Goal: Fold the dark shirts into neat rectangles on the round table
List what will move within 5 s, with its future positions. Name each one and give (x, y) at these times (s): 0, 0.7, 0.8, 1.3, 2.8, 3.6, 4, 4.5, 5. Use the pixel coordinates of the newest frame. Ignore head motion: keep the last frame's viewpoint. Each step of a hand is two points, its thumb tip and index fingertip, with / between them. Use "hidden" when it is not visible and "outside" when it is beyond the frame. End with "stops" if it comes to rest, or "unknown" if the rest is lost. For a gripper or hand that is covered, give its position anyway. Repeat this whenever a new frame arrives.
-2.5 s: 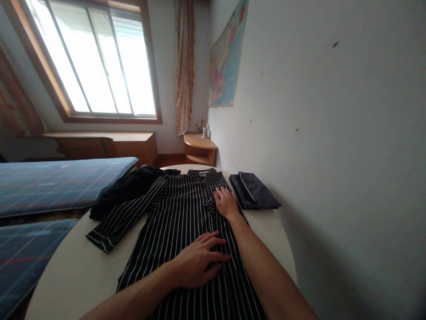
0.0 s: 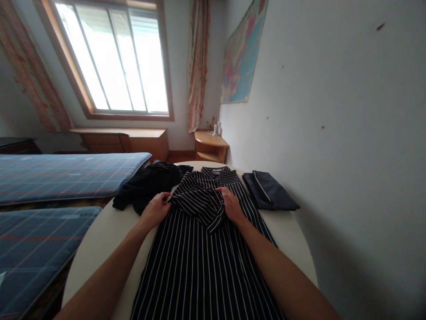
black pinstriped shirt: (205, 231) (205, 230) (205, 228) (207, 221) stops
left hand: (169, 203)/(171, 196) (169, 205)/(177, 203) (169, 206)/(178, 205) (169, 206)/(179, 206) (171, 203)/(174, 204) (182, 204)/(184, 203) (171, 201)/(168, 197) (170, 207)/(171, 200) (171, 205)/(175, 201)
right hand: (221, 192)/(215, 192) (220, 184)/(220, 183) (215, 181)/(216, 182) (192, 176)/(193, 174) (215, 195)/(217, 195) (223, 200)/(217, 194) (214, 199)/(212, 195) (196, 189)/(199, 181) (190, 180)/(198, 174)

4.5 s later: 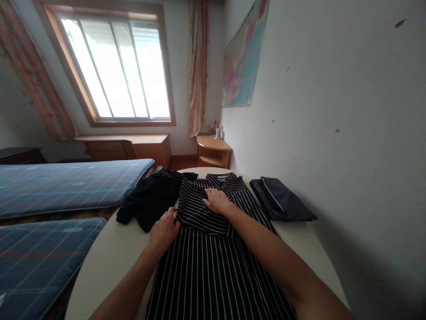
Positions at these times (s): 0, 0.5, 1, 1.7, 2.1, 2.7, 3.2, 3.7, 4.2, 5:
black pinstriped shirt: (214, 238) (215, 235) (215, 237) (227, 237) (233, 240) (231, 238) (229, 235) (227, 237) (235, 241) (235, 241)
left hand: (176, 220)/(176, 212) (177, 218)/(181, 214) (181, 217)/(187, 212) (210, 224)/(219, 220) (223, 237)/(223, 220) (220, 230)/(218, 213) (201, 231)/(198, 223) (186, 252)/(194, 233) (218, 277)/(222, 246) (220, 289)/(226, 280)
right hand: (203, 199)/(205, 190) (195, 189)/(203, 182) (182, 187)/(192, 184) (210, 187)/(204, 177) (224, 198)/(219, 192) (222, 219)/(224, 205) (221, 206)/(222, 196) (222, 211)/(216, 209) (229, 206)/(221, 203) (227, 211)/(229, 216)

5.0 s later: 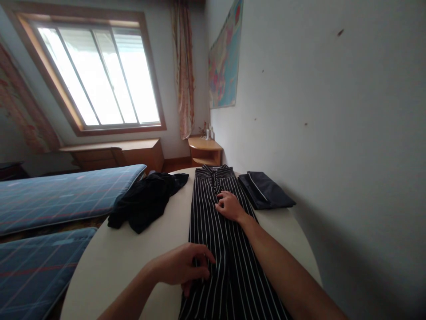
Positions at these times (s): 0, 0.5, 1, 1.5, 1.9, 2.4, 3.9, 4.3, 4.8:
black pinstriped shirt: (223, 231) (223, 232) (220, 228) (221, 227) (223, 230) (224, 233) (223, 236) (224, 245) (225, 239)
left hand: (208, 272)/(214, 265) (200, 252)/(203, 229) (195, 233)/(199, 222) (192, 233)/(198, 224) (192, 233)/(198, 224) (193, 233)/(198, 224) outside outside (203, 306)/(207, 305)
right hand: (216, 205)/(219, 210) (215, 209)/(218, 196) (211, 202)/(217, 192) (198, 253)/(197, 239) (203, 277)/(198, 275) (217, 280)/(209, 273) outside (248, 312)/(240, 303) (233, 283)/(230, 282)

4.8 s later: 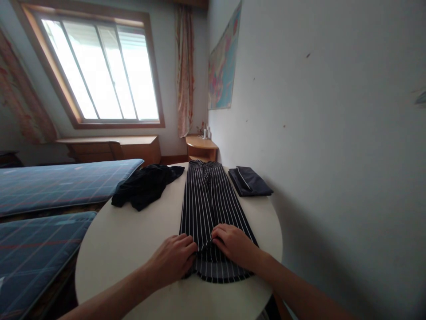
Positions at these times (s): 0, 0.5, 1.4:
left hand: (191, 255)/(194, 255) (180, 267)/(186, 268) (185, 254)/(192, 239)
right hand: (215, 241)/(213, 241) (213, 262)/(201, 258) (210, 238)/(207, 238)

